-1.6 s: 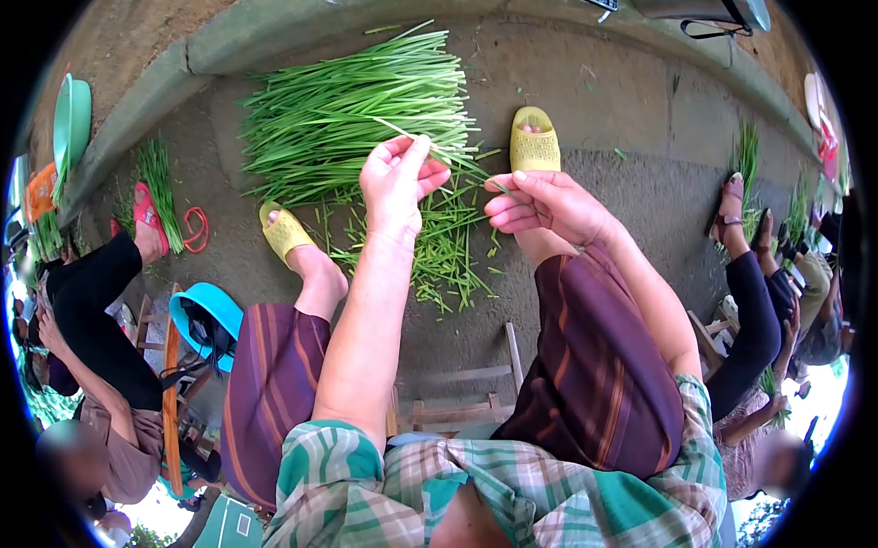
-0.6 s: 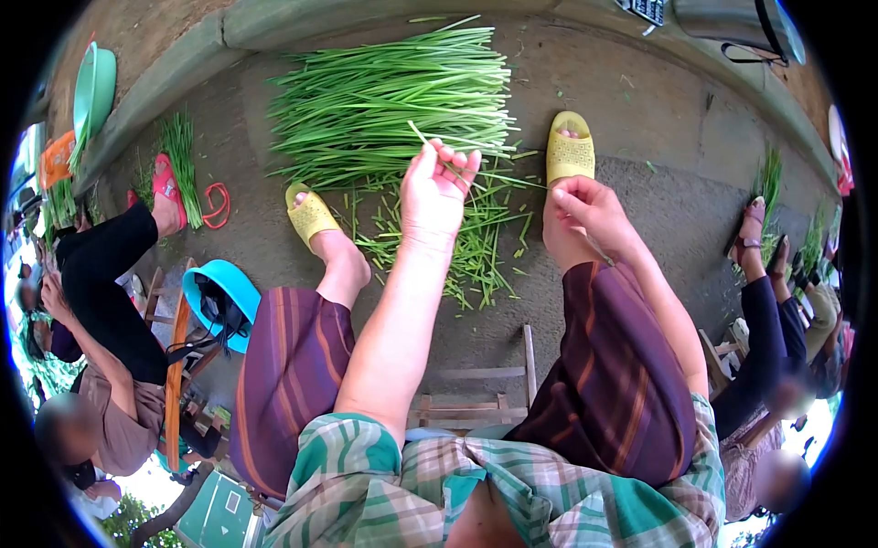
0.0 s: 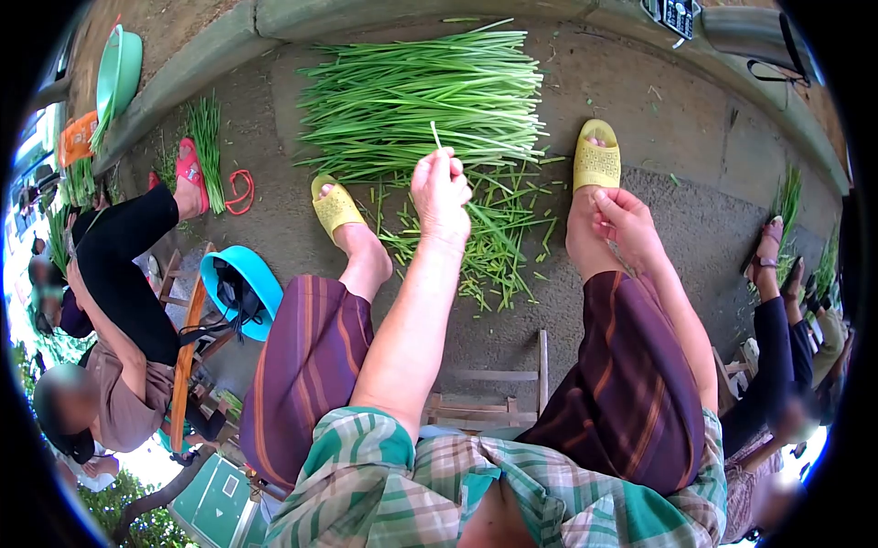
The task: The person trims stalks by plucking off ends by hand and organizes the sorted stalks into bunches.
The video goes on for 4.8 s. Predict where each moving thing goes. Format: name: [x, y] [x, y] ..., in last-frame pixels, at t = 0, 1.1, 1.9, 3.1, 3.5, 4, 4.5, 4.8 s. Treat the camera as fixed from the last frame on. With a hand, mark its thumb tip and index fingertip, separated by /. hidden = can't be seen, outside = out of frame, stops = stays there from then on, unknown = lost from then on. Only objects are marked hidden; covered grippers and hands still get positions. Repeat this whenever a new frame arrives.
small bunch of leafy green stalks: hidden hidden [278, 78] outside [322, 534] [302, 472] [153, 296] [126, 376]
left hand: [442, 148]/[449, 151] [489, 115]/[494, 112] [185, 80]/[187, 80] unknown
right hand: [600, 192]/[595, 196] [564, 231]/[564, 235] [566, 219]/[563, 230] outside outside/[229, 491] [224, 507]/[240, 444] outside/[238, 445] outside/[230, 440]

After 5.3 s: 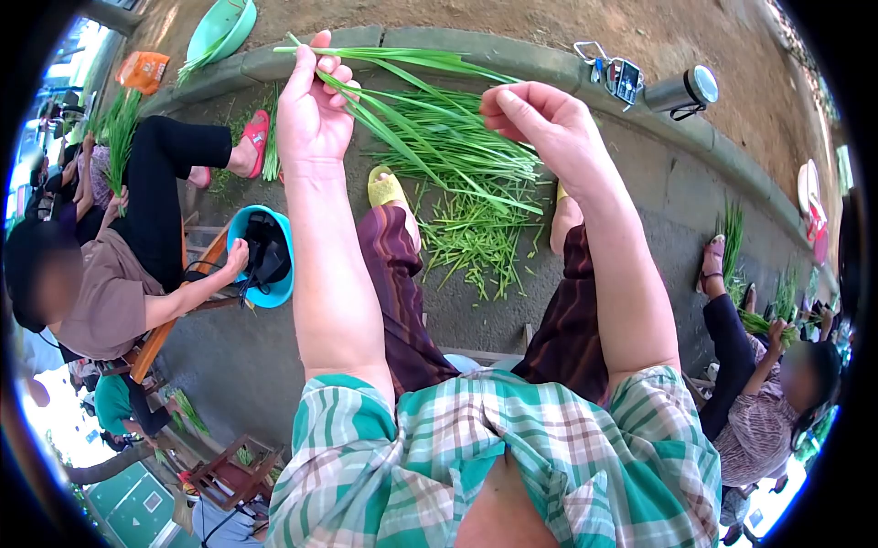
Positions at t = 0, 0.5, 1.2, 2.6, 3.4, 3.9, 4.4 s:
small bunch of leafy green stalks: [405, 85] [404, 82] [379, 85] [385, 70] [375, 75] [377, 85] [434, 98]
left hand: [298, 49]/[327, 34] [287, 52]/[315, 35] [273, 75]/[292, 64] [265, 60]/[289, 38] [246, 73]/[265, 49] [261, 61]/[288, 42] [353, 37]/[384, 34]
right hand: [502, 92]/[489, 100] [493, 120]/[483, 125] [533, 112]/[516, 115] [497, 128]/[499, 134] [475, 218]/[456, 212] [512, 158]/[507, 162] [522, 116]/[516, 114]

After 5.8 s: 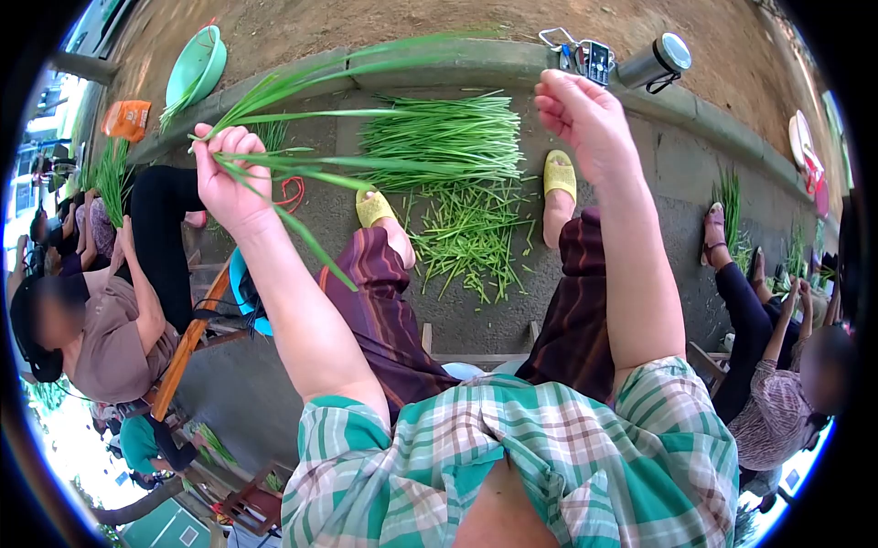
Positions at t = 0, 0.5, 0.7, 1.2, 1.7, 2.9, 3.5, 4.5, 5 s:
small bunch of leafy green stalks: [309, 123] [322, 135] [318, 137] [317, 134] [309, 132] [339, 116] [436, 150] [494, 174] [462, 250]
left hand: [193, 141]/[197, 128] [198, 138]/[203, 125] [195, 141]/[203, 125] [192, 148]/[201, 131] [196, 143]/[207, 123] [287, 86]/[311, 75] [412, 80]/[434, 79] [511, 169]/[509, 176] [521, 255]/[516, 237]
right hand: [552, 74]/[543, 77] [455, 151]/[448, 160] [456, 152]/[449, 155] [476, 138]/[465, 146] [477, 149]/[477, 154] [468, 113]/[468, 113] [436, 149]/[432, 150] [498, 199]/[506, 199] [489, 167]/[491, 158]

